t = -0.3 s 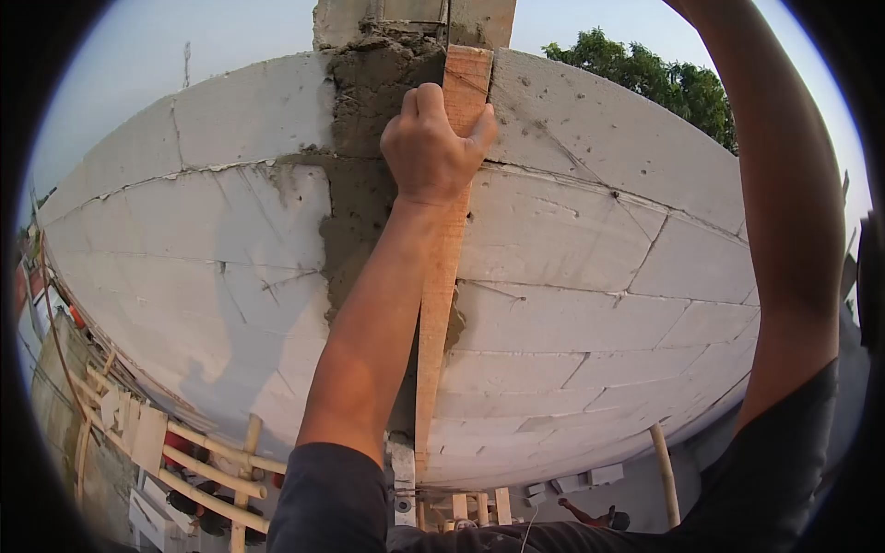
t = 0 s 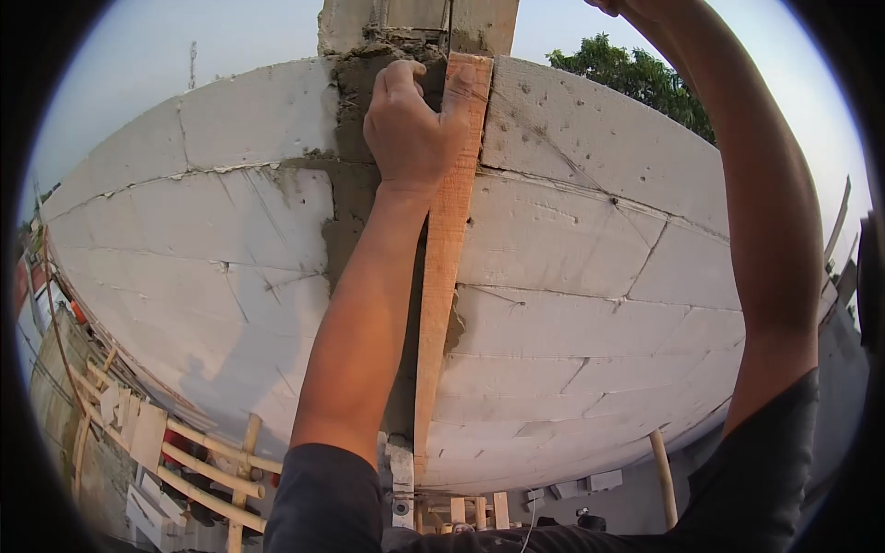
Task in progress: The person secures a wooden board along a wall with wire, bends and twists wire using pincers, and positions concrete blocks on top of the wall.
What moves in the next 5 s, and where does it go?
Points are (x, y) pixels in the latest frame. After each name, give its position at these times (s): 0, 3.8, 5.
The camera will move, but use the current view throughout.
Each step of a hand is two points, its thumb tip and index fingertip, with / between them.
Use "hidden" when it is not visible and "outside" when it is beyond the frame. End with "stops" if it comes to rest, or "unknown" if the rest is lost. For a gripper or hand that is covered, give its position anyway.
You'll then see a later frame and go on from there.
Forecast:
claw hammer with wooden handle: hidden (710, 75) (685, 282)
left hand: (480, 82)/(423, 73) (480, 155)/(440, 154) (487, 93)/(446, 55)
right hand: outside outside (681, 286)/(680, 278)

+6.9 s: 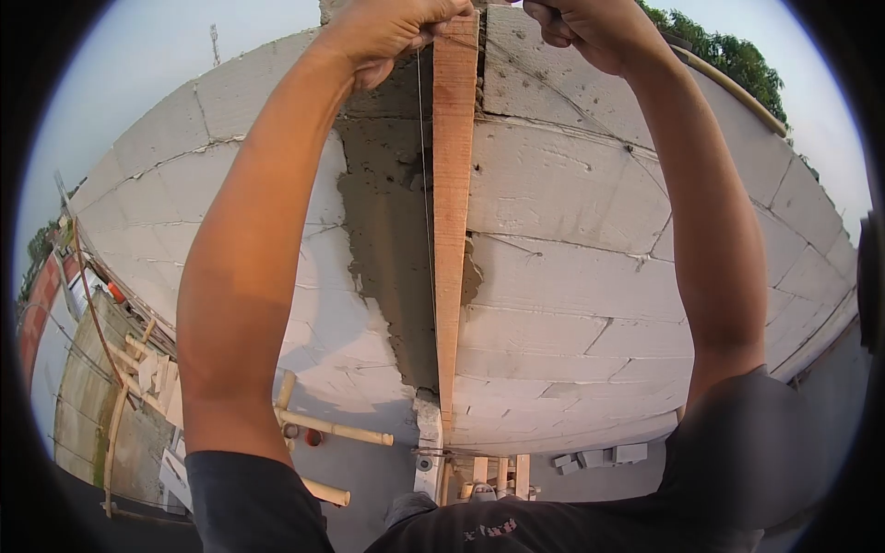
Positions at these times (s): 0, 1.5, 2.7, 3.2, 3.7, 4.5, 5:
thin white string: (422, 138) (427, 112) (416, 11) (429, 40) (445, 16) outside outside
left hand: outside/(458, 10) (429, 24)/(427, 28) (434, 31)/(429, 38) (440, 15)/(429, 18) (453, 26)/(449, 32) (438, 14)/(434, 19) (438, 14)/(433, 19)

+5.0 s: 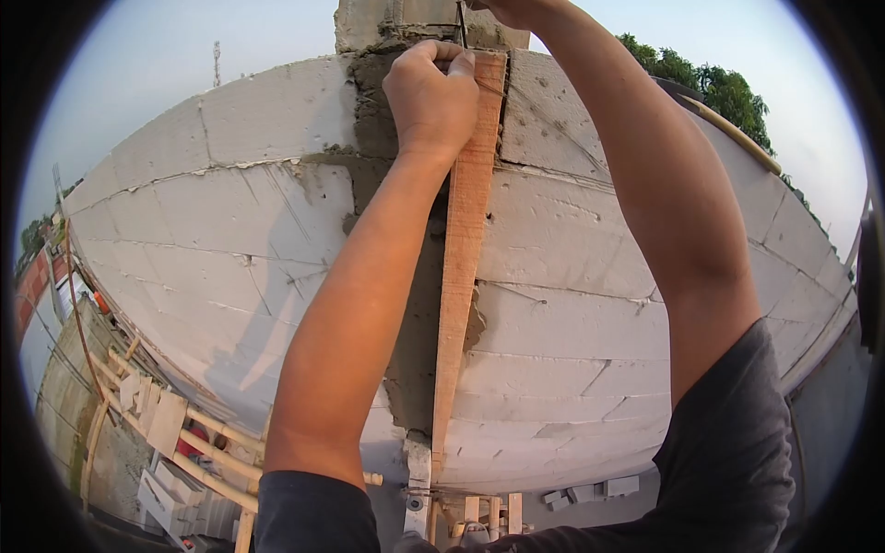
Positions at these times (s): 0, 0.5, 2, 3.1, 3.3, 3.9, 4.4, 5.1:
thin white string: (465, 39) (462, 64) hidden hidden hidden hidden hidden (456, 212)
left hand: (469, 56)/(462, 60) (461, 94)/(438, 63) (460, 89)/(441, 42) (466, 94)/(453, 72) (464, 95)/(458, 64) (466, 86)/(453, 54) unknown
right hand: outside outside (402, 34)/(403, 40) (457, 52)/(468, 56) (413, 36)/(408, 38) (440, 22)/(441, 26) unknown

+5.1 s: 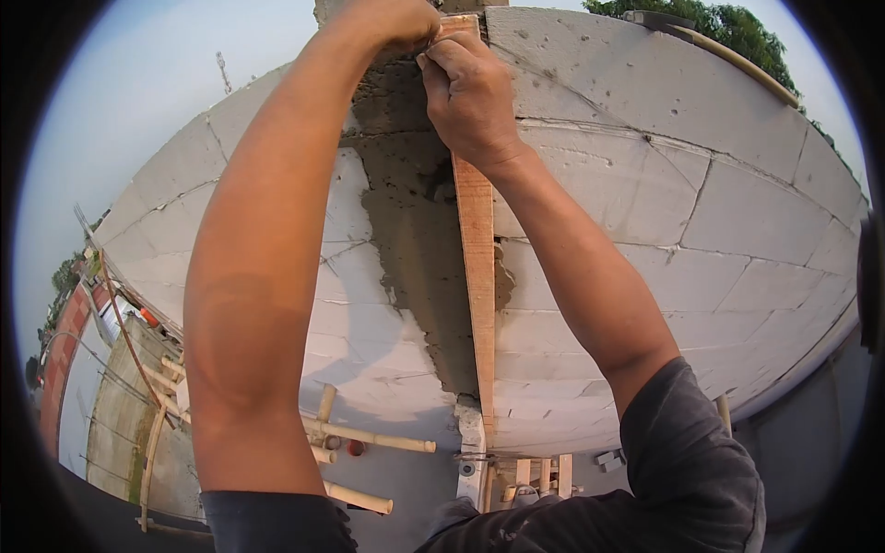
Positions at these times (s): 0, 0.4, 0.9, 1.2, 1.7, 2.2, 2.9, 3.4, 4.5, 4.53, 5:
thin white string: (454, 173) (446, 141) (443, 48) (450, 72) (445, 63) (438, 59) (441, 58) (427, 53) (443, 81) (443, 81) (443, 113)
left hand: (418, 34)/(398, 27) (430, 46)/(423, 53) (444, 62)/(437, 70) (459, 106)/(453, 113) (464, 83)/(440, 84) (439, 76)/(430, 81) (438, 81)/(431, 82) (429, 71)/(421, 78) (445, 68)/(436, 70) (445, 67)/(436, 68) (436, 69)/(425, 67)
right hand: (426, 60)/(429, 61) (448, 63)/(448, 57) (433, 17)/(437, 15) (436, 20)/(439, 12) (438, 19)/(441, 12) (442, 16)/(446, 11) (447, 11)/(447, 11) stops

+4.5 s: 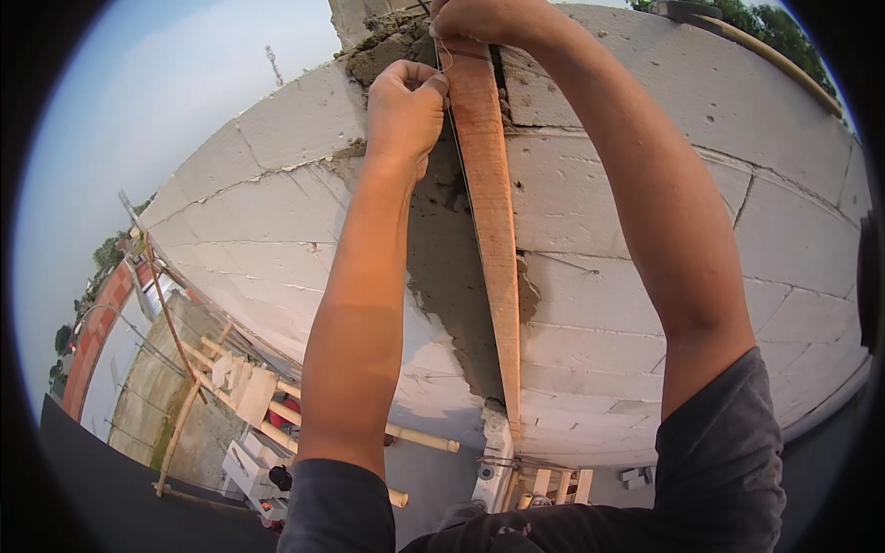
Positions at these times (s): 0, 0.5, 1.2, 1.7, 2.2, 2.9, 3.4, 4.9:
thin white string: (449, 90) (452, 124) (455, 138) (455, 138) (456, 135) (447, 67) (456, 137) (451, 143)
left hand: (450, 76)/(442, 77) (441, 78)/(432, 76) (427, 73)/(427, 70) (444, 78)/(431, 70) (439, 77)/(436, 71) (451, 79)/(443, 80) (445, 77)/(439, 82) (436, 74)/(427, 81)

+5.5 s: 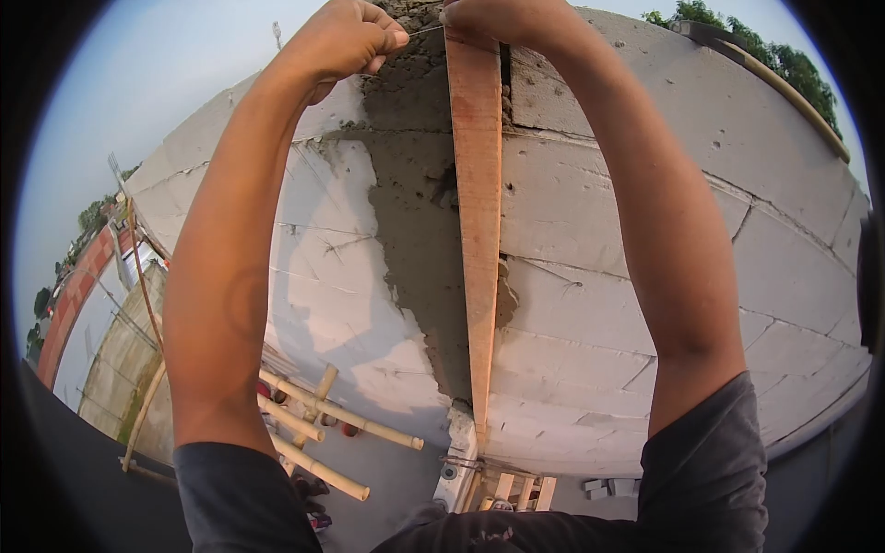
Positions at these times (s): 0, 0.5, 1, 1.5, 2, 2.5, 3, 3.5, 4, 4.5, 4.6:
thin white string: (427, 30) (450, 108) (449, 143) (442, 146) (450, 142) (445, 142) (441, 145) (447, 142) (449, 142) (443, 146) (442, 146)
left hand: (405, 39)/(395, 45) (451, 74)/(440, 80) (448, 72)/(442, 81) (433, 66)/(441, 73) (442, 62)/(444, 63) (439, 58)/(447, 65) (457, 38)/(445, 64) (450, 45)/(429, 67) (447, 45)/(444, 65) (442, 34)/(443, 48) (447, 36)/(444, 50)

